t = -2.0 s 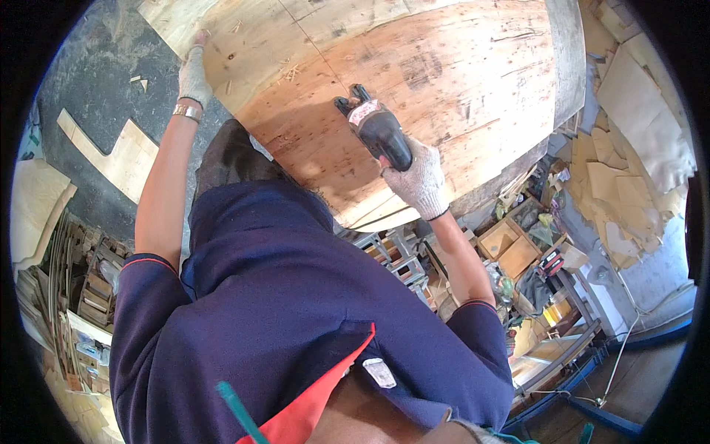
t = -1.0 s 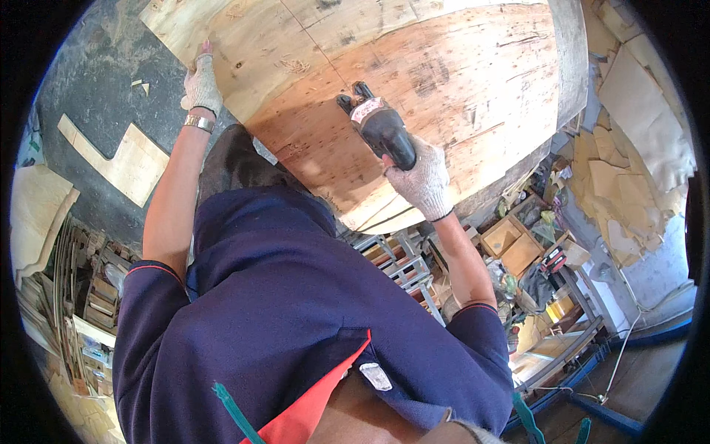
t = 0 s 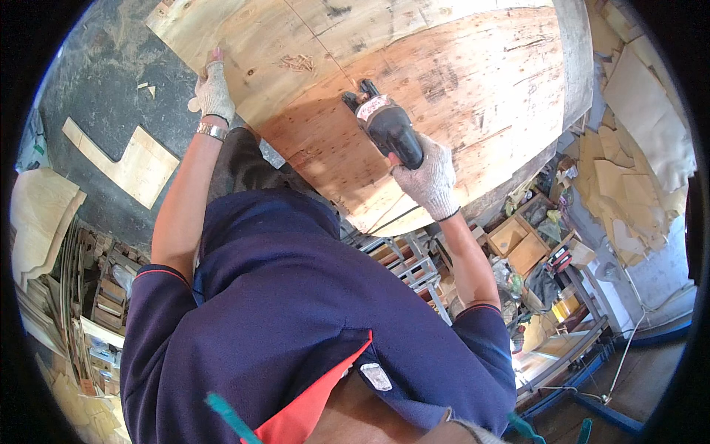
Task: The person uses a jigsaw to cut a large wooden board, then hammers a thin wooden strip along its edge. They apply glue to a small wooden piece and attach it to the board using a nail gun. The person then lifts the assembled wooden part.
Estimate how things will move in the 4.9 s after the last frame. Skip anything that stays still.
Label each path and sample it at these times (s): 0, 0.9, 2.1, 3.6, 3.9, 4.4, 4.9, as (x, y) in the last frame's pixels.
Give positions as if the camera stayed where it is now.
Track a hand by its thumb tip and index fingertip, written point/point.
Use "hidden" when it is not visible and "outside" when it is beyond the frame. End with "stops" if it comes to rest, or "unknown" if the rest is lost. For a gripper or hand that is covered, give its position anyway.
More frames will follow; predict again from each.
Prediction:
black corded jigsaw: (387, 125) (381, 115) (375, 104) (365, 91) (362, 88) (359, 82) (355, 78)
left hand: (215, 51)/(218, 51) (216, 53)/(219, 54) (219, 55)/(223, 59) (198, 41)/(202, 44) (199, 41)/(203, 49) stops
right hand: (393, 155)/(404, 146) (388, 149)/(398, 136) (383, 139)/(395, 128) (374, 126)/(384, 112) (371, 123)/(381, 108) (366, 115)/(378, 103) (361, 111)/(374, 94)

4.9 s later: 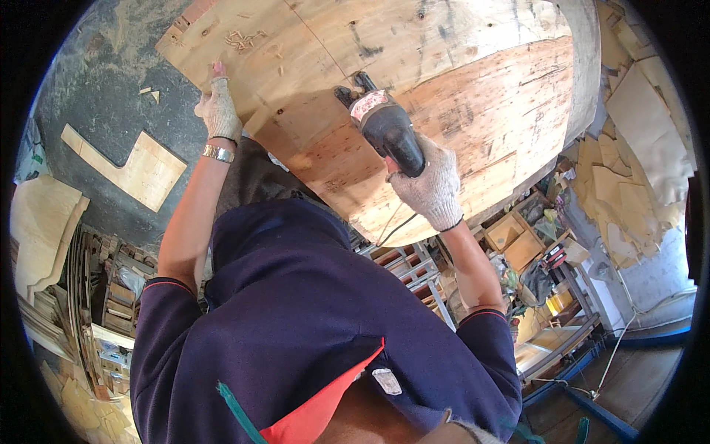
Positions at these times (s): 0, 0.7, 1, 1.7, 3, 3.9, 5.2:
black corded jigsaw: (385, 125) (381, 117) (380, 114) (363, 117) (376, 126) (370, 126) (360, 116)
left hand: (217, 65)/(220, 70) (219, 67)/(221, 74) (218, 66)/(224, 72) (203, 73)/(207, 64) (232, 53)/(218, 56) (226, 56)/(211, 61) (232, 56)/(213, 63)
right hand: (390, 161)/(401, 142) (386, 155)/(399, 138) (388, 152)/(398, 138) (359, 145)/(365, 130) (389, 160)/(396, 144) (384, 158)/(389, 143) (376, 154)/(384, 137)

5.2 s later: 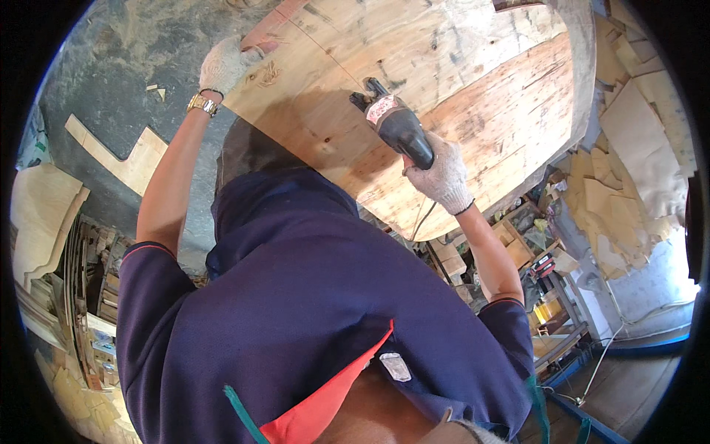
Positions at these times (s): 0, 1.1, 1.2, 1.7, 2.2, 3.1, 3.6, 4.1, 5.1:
black corded jigsaw: (396, 124) (390, 119) (390, 115) (385, 110) (383, 105) (378, 98) (374, 94) (370, 90) (363, 83)
right hand: (408, 160)/(416, 146) (401, 152)/(412, 140) (400, 151)/(412, 139) (399, 144)/(404, 128) (395, 138)/(402, 123) (390, 131)/(394, 112) (387, 128)/(392, 107) (384, 126)/(393, 112) (374, 118)/(388, 105)

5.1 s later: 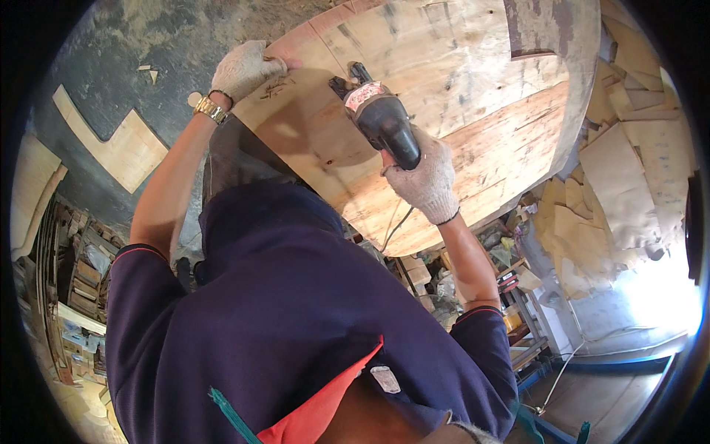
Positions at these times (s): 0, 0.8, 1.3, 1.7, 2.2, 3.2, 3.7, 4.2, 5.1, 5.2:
black corded jigsaw: (379, 118) (374, 112) (372, 107) (370, 103) (368, 98) (361, 88) (357, 83) (353, 77) (348, 68) (347, 67)
left hand: (287, 64)/(260, 65) (293, 74)/(264, 72) (287, 73)/(269, 67) (285, 73)/(272, 63) (288, 74)/(271, 65) (300, 79)/(274, 66) (289, 77)/(277, 62) (287, 78)/(278, 61) (291, 82)/(282, 63) (286, 84)/(281, 63)
right hand: (385, 155)/(399, 143) (382, 148)/(392, 133) (381, 143)/(392, 131) (379, 142)/(389, 124) (377, 137)/(386, 119) (372, 130)/(384, 113) (368, 127)/(380, 110) (365, 124)/(379, 105) (359, 110)/(370, 94) (357, 107)/(369, 91)

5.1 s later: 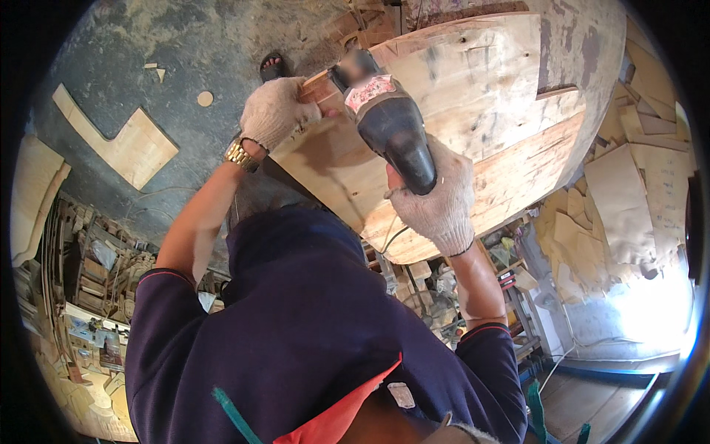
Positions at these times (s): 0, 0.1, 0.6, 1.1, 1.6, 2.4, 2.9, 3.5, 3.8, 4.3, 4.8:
black corded jigsaw: (387, 120) (386, 119) (383, 113) (377, 105) (458, 263) (428, 291) (445, 269) (466, 258) (466, 261) (455, 235) (448, 225)
L-shaped plywood offcut: hidden hidden hidden (369, 218) (447, 305) (424, 286) (469, 178) (635, 220) (635, 226) (613, 231) (613, 231)
left hand: (318, 110)/(307, 86) (313, 111)/(306, 85) (317, 108)/(306, 89) (307, 99)/(303, 86) (302, 96)/(285, 96) (172, 173)/(161, 177) (168, 212)/(161, 201) outside outside (362, 91)/(353, 90) (404, 105)/(403, 101)
right hand: (395, 168)/(407, 150) (394, 165)/(406, 148) (392, 163)/(404, 143) (373, 146)/(390, 125) (431, 265)/(437, 237) (425, 287)/(421, 284) (440, 265)/(437, 263) (459, 256)/(457, 255) (460, 257)/(457, 256) (461, 247)/(459, 241) (443, 232)/(437, 229)

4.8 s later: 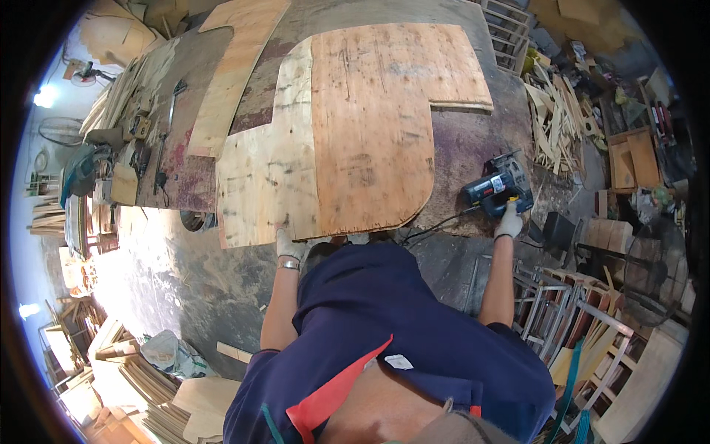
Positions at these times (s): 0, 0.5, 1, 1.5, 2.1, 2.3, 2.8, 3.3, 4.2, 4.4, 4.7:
large plywood board: (349, 133) (349, 151) (354, 183) (243, 97) (209, 72) (205, 72) (238, 62) (250, 121) (164, 299) (173, 334) (178, 372)
left hand: (275, 219)/(292, 212) (277, 245)/(289, 241) (241, 302)/(249, 286) (159, 272)/(179, 270) (119, 182)/(110, 182) (126, 173)/(118, 182) (130, 173)/(127, 187) (153, 239)/(134, 242) (170, 402)/(169, 408) (185, 409)/(188, 421) (201, 427)/(214, 435)
right hand: (510, 199)/(512, 203) (453, 174)/(452, 173) (553, 198)/(525, 97) outside unknown

